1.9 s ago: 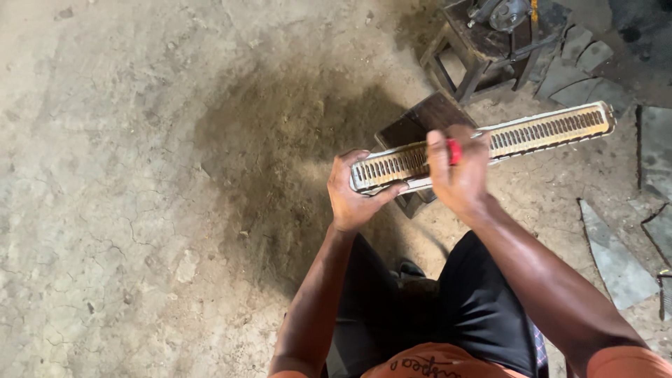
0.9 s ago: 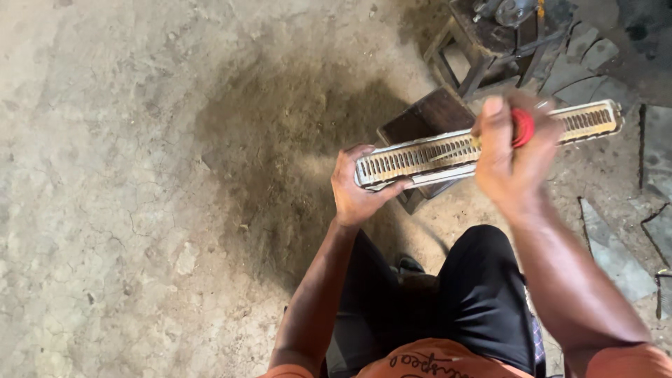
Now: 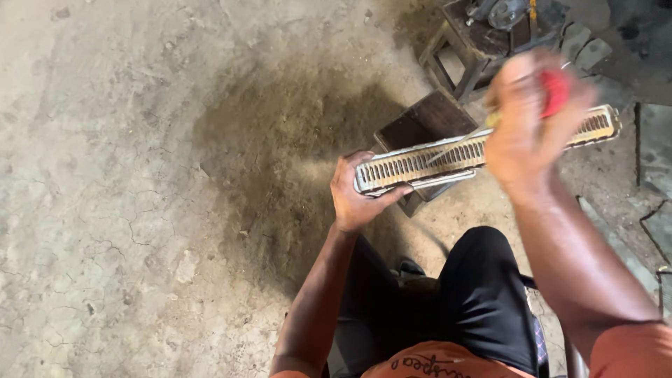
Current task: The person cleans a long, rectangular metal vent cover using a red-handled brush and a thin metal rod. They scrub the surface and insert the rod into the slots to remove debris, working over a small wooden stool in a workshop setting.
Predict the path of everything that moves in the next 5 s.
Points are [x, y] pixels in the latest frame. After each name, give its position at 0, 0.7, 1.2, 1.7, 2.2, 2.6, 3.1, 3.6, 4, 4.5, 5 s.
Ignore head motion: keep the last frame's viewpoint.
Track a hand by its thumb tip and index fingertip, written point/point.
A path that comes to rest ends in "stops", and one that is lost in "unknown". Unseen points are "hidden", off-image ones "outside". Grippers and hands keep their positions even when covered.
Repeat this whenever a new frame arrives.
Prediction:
long slotted metal vent cover: [481, 151] [484, 152] [487, 151] [466, 158] [489, 149] [468, 155] [493, 150] [490, 153] stops
thin metal rod with red handle: [496, 122] [573, 121] [569, 119] [492, 127] [441, 148] [487, 131] [453, 150] [445, 152] [450, 155] [475, 147] [451, 157]
right hand: [532, 81]/[546, 78] [643, 67]/[643, 58] [653, 68]/[641, 52] [490, 100]/[516, 86] [423, 134]/[434, 150] [482, 102]/[480, 133] [433, 133]/[442, 154] [426, 133]/[439, 152] [436, 135]/[446, 156] [454, 125]/[463, 151] [434, 138]/[442, 158]

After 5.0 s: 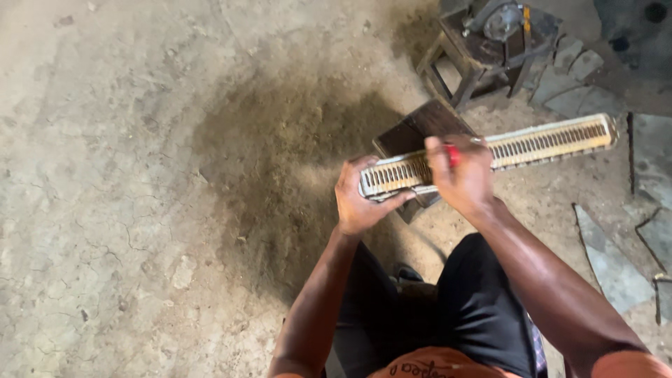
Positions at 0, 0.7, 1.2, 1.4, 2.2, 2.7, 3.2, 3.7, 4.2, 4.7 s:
long slotted metal vent cover: [491, 154] [490, 155] [491, 155] [494, 154] [494, 155] [470, 155] [492, 151] [487, 159] [494, 140] [492, 152]
thin metal rod with red handle: [452, 155] [563, 127] [573, 129] [575, 127] [441, 151] [498, 132] [444, 154] [442, 148] stops
left hand: [409, 191]/[373, 157] [410, 192]/[375, 157] [411, 192]/[375, 156] [411, 191]/[375, 156] [409, 190]/[374, 156] [409, 188]/[373, 155] [410, 190]/[373, 156] [397, 184]/[368, 146] [408, 176]/[378, 137] [407, 178]/[387, 138]
right hand: [435, 136]/[442, 156] [586, 81]/[580, 108] [591, 85]/[583, 114] [597, 84]/[585, 117] [423, 134]/[435, 146] [481, 98]/[485, 138] [416, 156]/[429, 157] [435, 193]/[444, 136] [463, 164]/[451, 120] [462, 177]/[446, 129]

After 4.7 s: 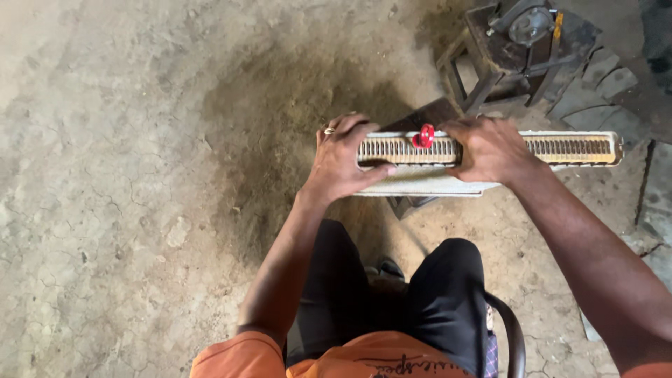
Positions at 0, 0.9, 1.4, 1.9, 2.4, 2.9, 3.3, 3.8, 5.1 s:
thin metal rod with red handle: [424, 138] [418, 125] [413, 134] [418, 151] [418, 133] [418, 142] [407, 135] [410, 146] [415, 149]
left hand: [391, 167]/[376, 124] [426, 143]/[426, 104] [419, 151]/[415, 119] [422, 161]/[424, 132] [425, 146]/[421, 113] [424, 158]/[426, 124] [417, 147]/[412, 117] [415, 156]/[416, 130] [423, 168]/[423, 123]
right hand: [451, 174]/[443, 124] [440, 173]/[435, 131] [442, 172]/[435, 133] [445, 177]/[437, 139] [445, 175]/[438, 137] [446, 175]/[439, 138] [444, 173]/[438, 137] [441, 168]/[435, 131] [442, 176]/[438, 143]

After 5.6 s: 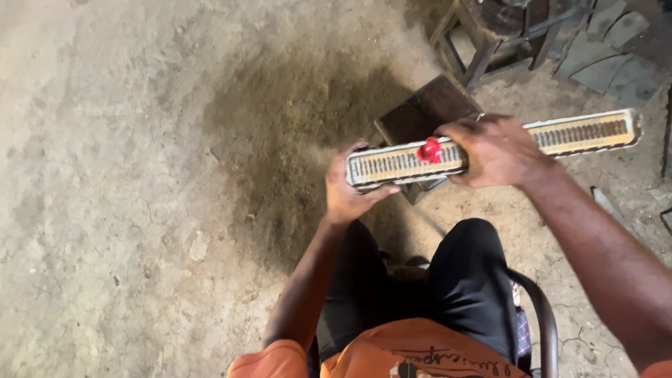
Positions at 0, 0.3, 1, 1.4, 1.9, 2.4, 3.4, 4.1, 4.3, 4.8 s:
thin metal rod with red handle: [430, 151] [453, 155] [485, 136] [515, 133] [617, 130] [608, 138] [546, 136] [552, 158] [540, 214] [526, 257]
left hand: [398, 191]/[362, 145] [410, 189]/[373, 151] [404, 188]/[372, 150] [406, 188]/[373, 152] [408, 190]/[376, 151] stops
right hand: [455, 177]/[446, 132] [435, 181]/[437, 143] [456, 149]/[456, 142] [437, 158]/[436, 152] [549, 131]/[544, 133] [564, 133]/[560, 135] [458, 143]/[456, 147] [519, 147]/[514, 152] [487, 182]/[490, 181] [461, 192]/[459, 183]

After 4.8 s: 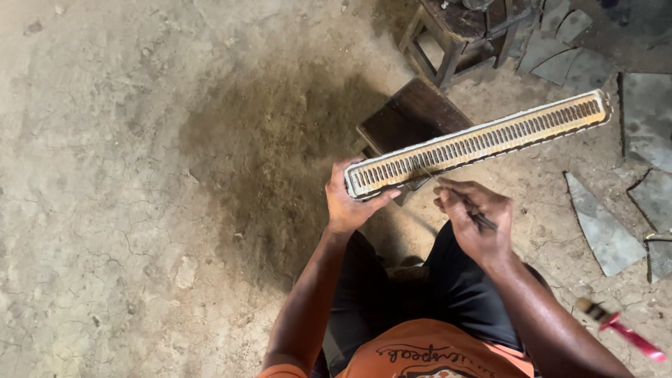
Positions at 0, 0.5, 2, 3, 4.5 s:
thin metal rod with red handle: [514, 247] [525, 259] [507, 260] [495, 251] [499, 256]

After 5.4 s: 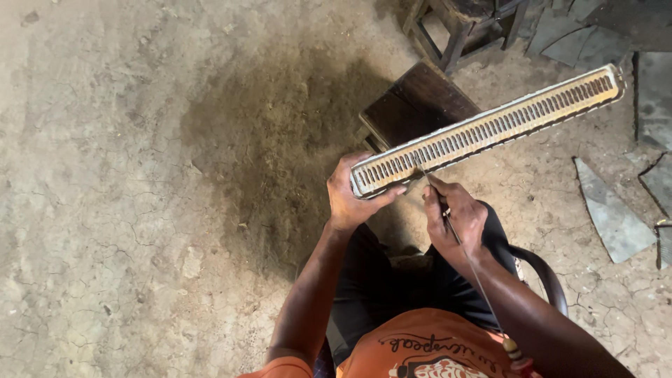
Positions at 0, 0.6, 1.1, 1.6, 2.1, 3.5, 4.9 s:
thin metal rod with red handle: [475, 275] [488, 262] [503, 266] [497, 252] [493, 256] [479, 260] [470, 276]

